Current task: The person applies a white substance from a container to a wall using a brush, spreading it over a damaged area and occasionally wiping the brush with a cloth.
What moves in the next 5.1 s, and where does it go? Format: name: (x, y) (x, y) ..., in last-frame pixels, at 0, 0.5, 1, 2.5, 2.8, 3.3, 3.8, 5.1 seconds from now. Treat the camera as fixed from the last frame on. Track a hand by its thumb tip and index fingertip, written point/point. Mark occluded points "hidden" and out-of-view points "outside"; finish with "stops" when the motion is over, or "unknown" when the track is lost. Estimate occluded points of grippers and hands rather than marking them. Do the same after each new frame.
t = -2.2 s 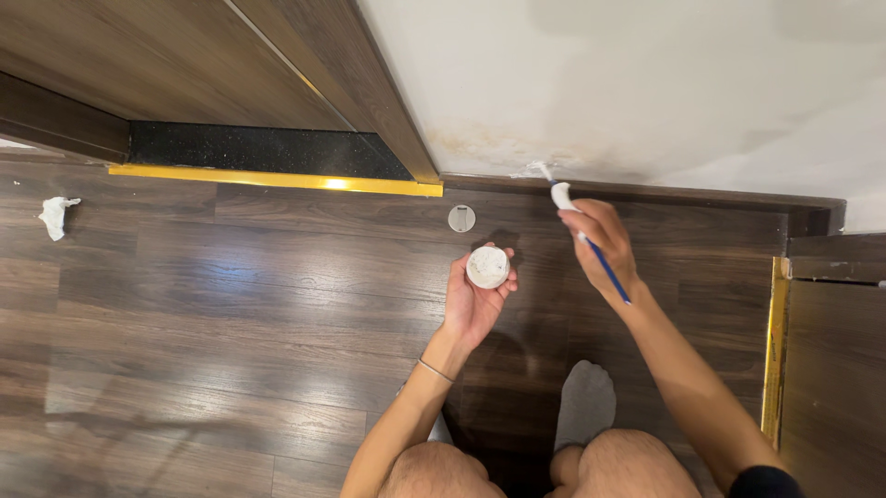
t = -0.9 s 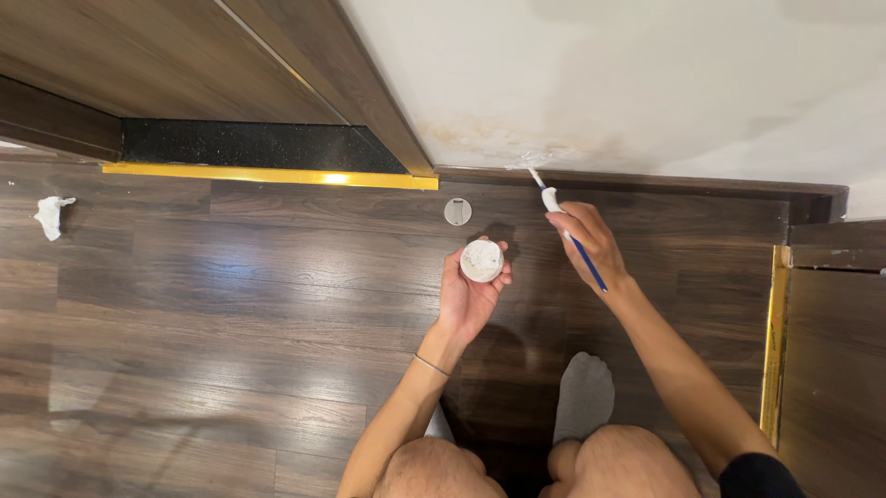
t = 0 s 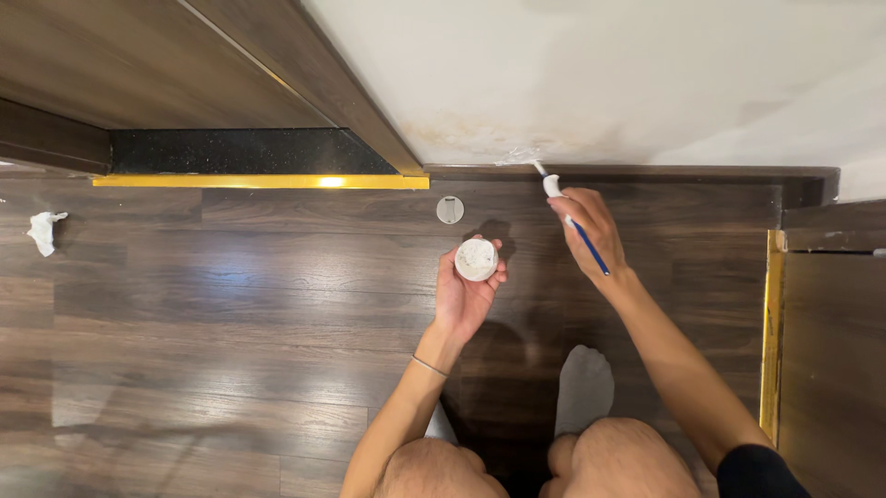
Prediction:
blue paintbrush wrapped in white cloth: (570, 220) (557, 228) (552, 220) (538, 217) (538, 222) (533, 219) (539, 220) (555, 222)
right hand: (554, 212)/(553, 201) (541, 221)/(537, 209) (542, 214)/(536, 203) (530, 211)/(519, 200) (531, 218)/(521, 206) (528, 215)/(517, 203) (529, 214)/(523, 203) (543, 218)/(538, 206)

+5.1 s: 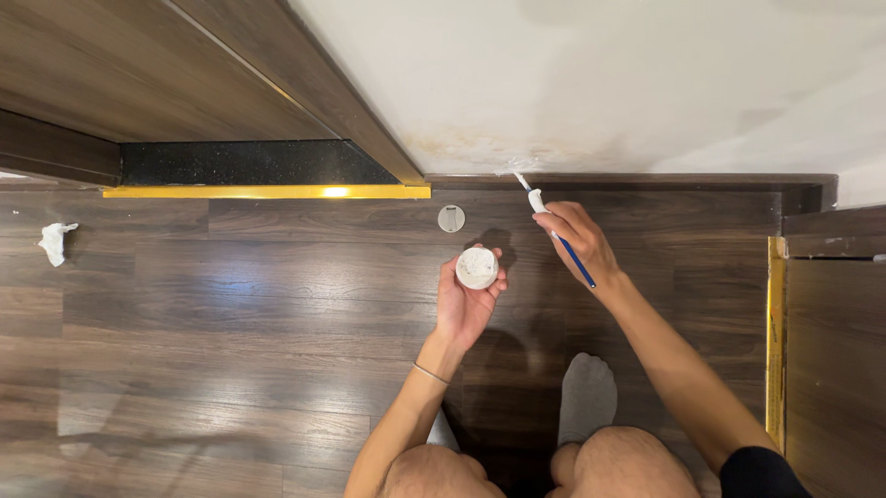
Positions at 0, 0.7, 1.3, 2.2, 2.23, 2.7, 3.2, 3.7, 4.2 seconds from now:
blue paintbrush wrapped in white cloth: (555, 231) (557, 229) (550, 227) (548, 226) (549, 228) (618, 250) (624, 299) (552, 332) (527, 322)
left hand: (459, 255)/(480, 251) (459, 254)/(480, 249) (458, 253)/(479, 248) (456, 253)/(478, 246) (456, 253)/(478, 246) (453, 252)/(477, 244) (449, 253)/(474, 246) (442, 261)/(459, 248) (440, 261)/(457, 245)
right hand: (543, 227)/(538, 215) (546, 222)/(537, 212) (541, 222)/(533, 210) (539, 218)/(529, 207) (540, 218)/(530, 208) (595, 237)/(598, 230) (597, 285)/(593, 287) (515, 314)/(521, 307) (498, 308)/(502, 299)

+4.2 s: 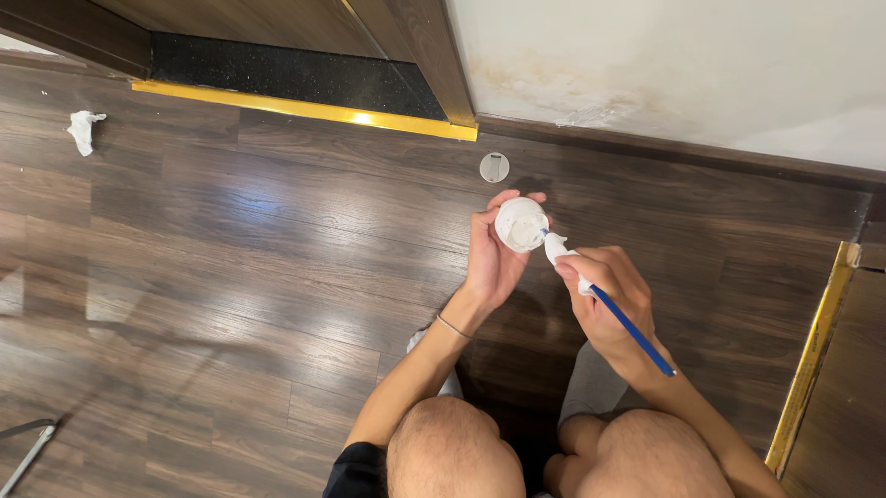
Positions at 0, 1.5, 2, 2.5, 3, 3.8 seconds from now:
blue paintbrush wrapped in white cloth: (590, 285) (622, 280) (607, 300) (605, 292) (619, 282) (596, 286)
right hand: (557, 265)/(567, 256) (591, 262)/(587, 258) (576, 274)/(579, 265) (573, 270)/(570, 264) (591, 266)/(581, 263) (563, 268)/(556, 264)

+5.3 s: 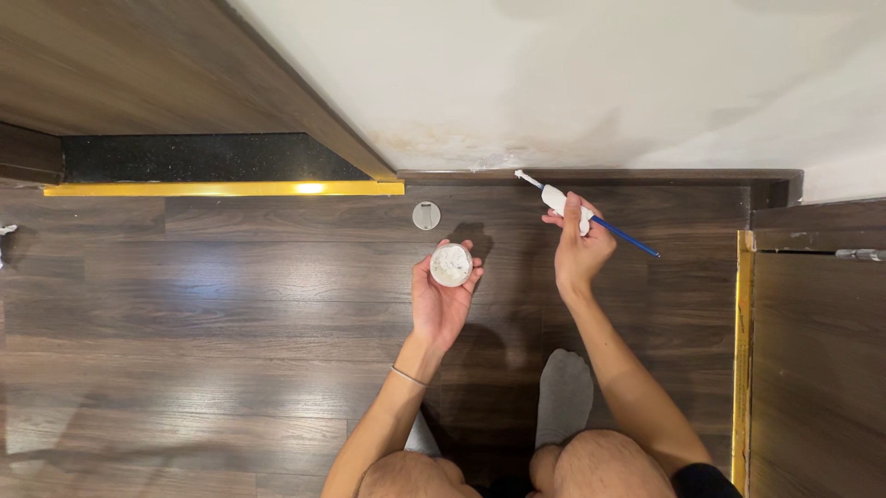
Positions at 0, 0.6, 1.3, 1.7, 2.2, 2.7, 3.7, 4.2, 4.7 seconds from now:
blue paintbrush wrapped in white cloth: (587, 214) (590, 217) (580, 222) (581, 224) (564, 219) (558, 221) (555, 208) (569, 210) (573, 196)
right hand: (573, 198)/(567, 194) (577, 200)/(572, 195) (567, 205)/(562, 197) (571, 209)/(563, 201) (552, 203)/(546, 196) (542, 205)/(538, 200) (537, 193)/(536, 188) (550, 194)/(549, 195) (558, 174)/(550, 185)

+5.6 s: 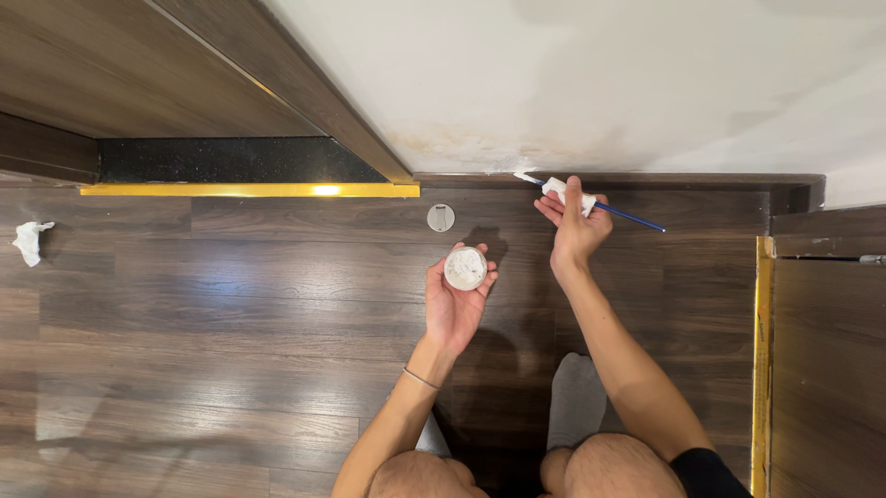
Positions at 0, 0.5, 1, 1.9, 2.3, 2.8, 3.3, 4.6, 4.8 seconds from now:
blue paintbrush wrapped in white cloth: (590, 202) (606, 212) (602, 206) (583, 204) (561, 201) (564, 207) (574, 209) (559, 208) (573, 216)
right hand: (575, 179)/(571, 193) (596, 186)/(589, 200) (588, 182)/(587, 197) (566, 181)/(566, 197) (544, 178)/(544, 195) (549, 182)/(548, 199) (560, 184)/(559, 203) (545, 184)/(544, 200) (563, 191)/(559, 206)

